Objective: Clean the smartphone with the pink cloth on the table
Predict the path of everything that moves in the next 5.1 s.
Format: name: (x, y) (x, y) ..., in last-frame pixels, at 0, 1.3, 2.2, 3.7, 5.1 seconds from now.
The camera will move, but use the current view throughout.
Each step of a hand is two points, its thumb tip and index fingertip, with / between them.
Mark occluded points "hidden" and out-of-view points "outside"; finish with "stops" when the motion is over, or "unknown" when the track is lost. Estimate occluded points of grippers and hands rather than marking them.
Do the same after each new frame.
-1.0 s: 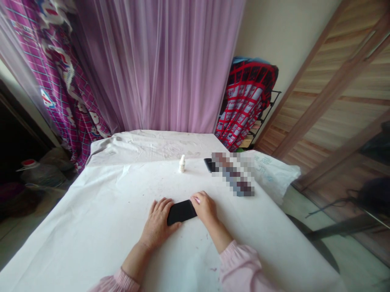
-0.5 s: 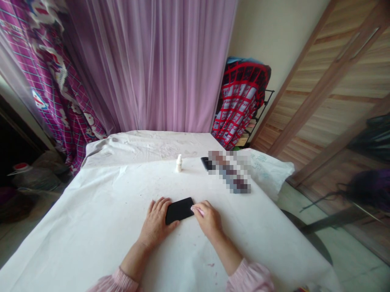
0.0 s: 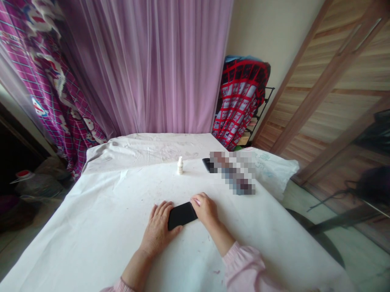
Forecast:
small pink cloth: (197, 202) (199, 208) (195, 202) (201, 216) (197, 224)
right hand: (193, 200)/(191, 201) (195, 206)/(193, 207) (193, 200)/(192, 202) (198, 212)/(196, 214) (194, 220)/(190, 222)

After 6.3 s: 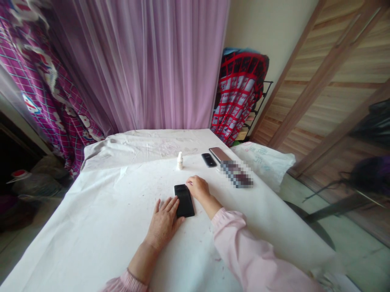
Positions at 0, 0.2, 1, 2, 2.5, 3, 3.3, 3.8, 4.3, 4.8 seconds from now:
small pink cloth: (189, 183) (189, 187) (195, 210) (192, 192) (194, 200) (192, 197) (193, 195) (192, 200) (190, 202) (194, 198)
left hand: (183, 217)/(181, 201) (182, 217)/(181, 200) (182, 217)/(180, 201) (172, 219)/(171, 202) (182, 218)/(175, 200) (175, 220)/(172, 202) (179, 221)/(171, 202) (173, 220)/(170, 203) stops
right hand: (188, 183)/(186, 185) (188, 185)/(186, 188) (193, 206)/(191, 210) (191, 192)/(189, 194) (189, 189)/(189, 190) (192, 197)/(188, 195) (195, 198)/(189, 195) (194, 202)/(188, 199) (193, 203)/(186, 202) (197, 201)/(191, 199)

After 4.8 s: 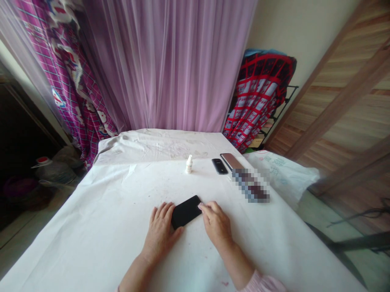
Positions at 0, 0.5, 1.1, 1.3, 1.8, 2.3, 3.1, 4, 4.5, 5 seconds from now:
small pink cloth: (202, 206) (201, 206) (195, 208) (196, 206) (197, 204) (194, 205) (192, 204) (194, 201) (190, 202) (195, 198)
right hand: (205, 209)/(198, 206) (205, 210)/(197, 206) (197, 210)/(191, 207) (198, 209)/(192, 206) (200, 208)/(193, 204) (197, 208)/(191, 206) (195, 207)/(189, 204) (197, 203)/(192, 201) (191, 203)/(186, 202) (197, 199)/(193, 198)

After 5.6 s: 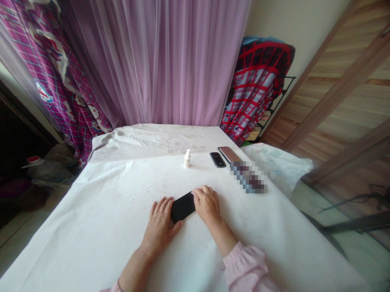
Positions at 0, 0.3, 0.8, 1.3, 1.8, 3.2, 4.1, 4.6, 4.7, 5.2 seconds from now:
small pink cloth: (194, 193) (191, 193) (187, 197) (185, 199) (188, 197) (194, 193) (188, 196) (185, 198) (184, 199) (187, 197)
right hand: (196, 194)/(192, 194) (193, 196)/(189, 196) (188, 198)/(184, 199) (187, 199)/(184, 200) (188, 197)/(186, 198) (195, 193)/(193, 194) (189, 196)/(187, 198) (186, 199)/(183, 200) (185, 199)/(183, 200) (188, 197)/(186, 198)

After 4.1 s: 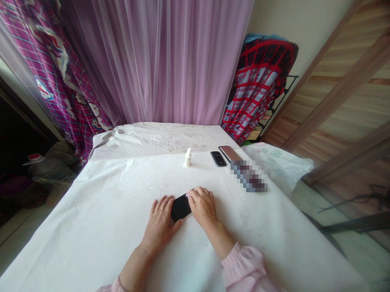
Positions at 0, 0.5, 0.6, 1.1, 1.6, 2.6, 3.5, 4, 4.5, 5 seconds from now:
small pink cloth: (189, 195) (185, 196) (185, 197) (188, 196) (193, 193) (195, 194) (191, 196) (197, 196) (196, 198) (195, 200)
right hand: (190, 195)/(188, 197) (186, 197)/(184, 198) (186, 198)/(183, 199) (189, 195)/(186, 197) (193, 193)/(191, 194) (196, 194)/(193, 195) (192, 196)/(189, 197) (198, 196)/(196, 194) (196, 199)/(192, 198) (195, 200)/(191, 199)

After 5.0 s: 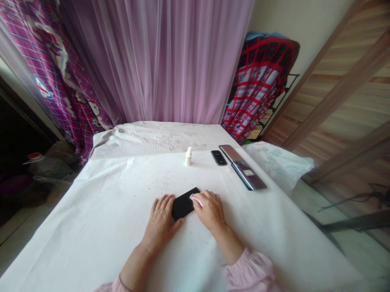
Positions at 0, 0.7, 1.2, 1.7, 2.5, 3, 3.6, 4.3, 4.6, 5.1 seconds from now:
small pink cloth: (196, 199) (201, 197) (196, 201) (199, 202) (201, 199) (197, 193) (199, 194) (203, 203) (201, 199) (198, 193)
right hand: (195, 199)/(192, 198) (201, 197)/(198, 196) (196, 202)/(192, 201) (199, 201)/(196, 201) (201, 198)/(198, 198) (198, 192)/(196, 192) (199, 193)/(196, 193) (203, 202)/(200, 201) (201, 199)/(198, 199) (198, 192)/(195, 193)

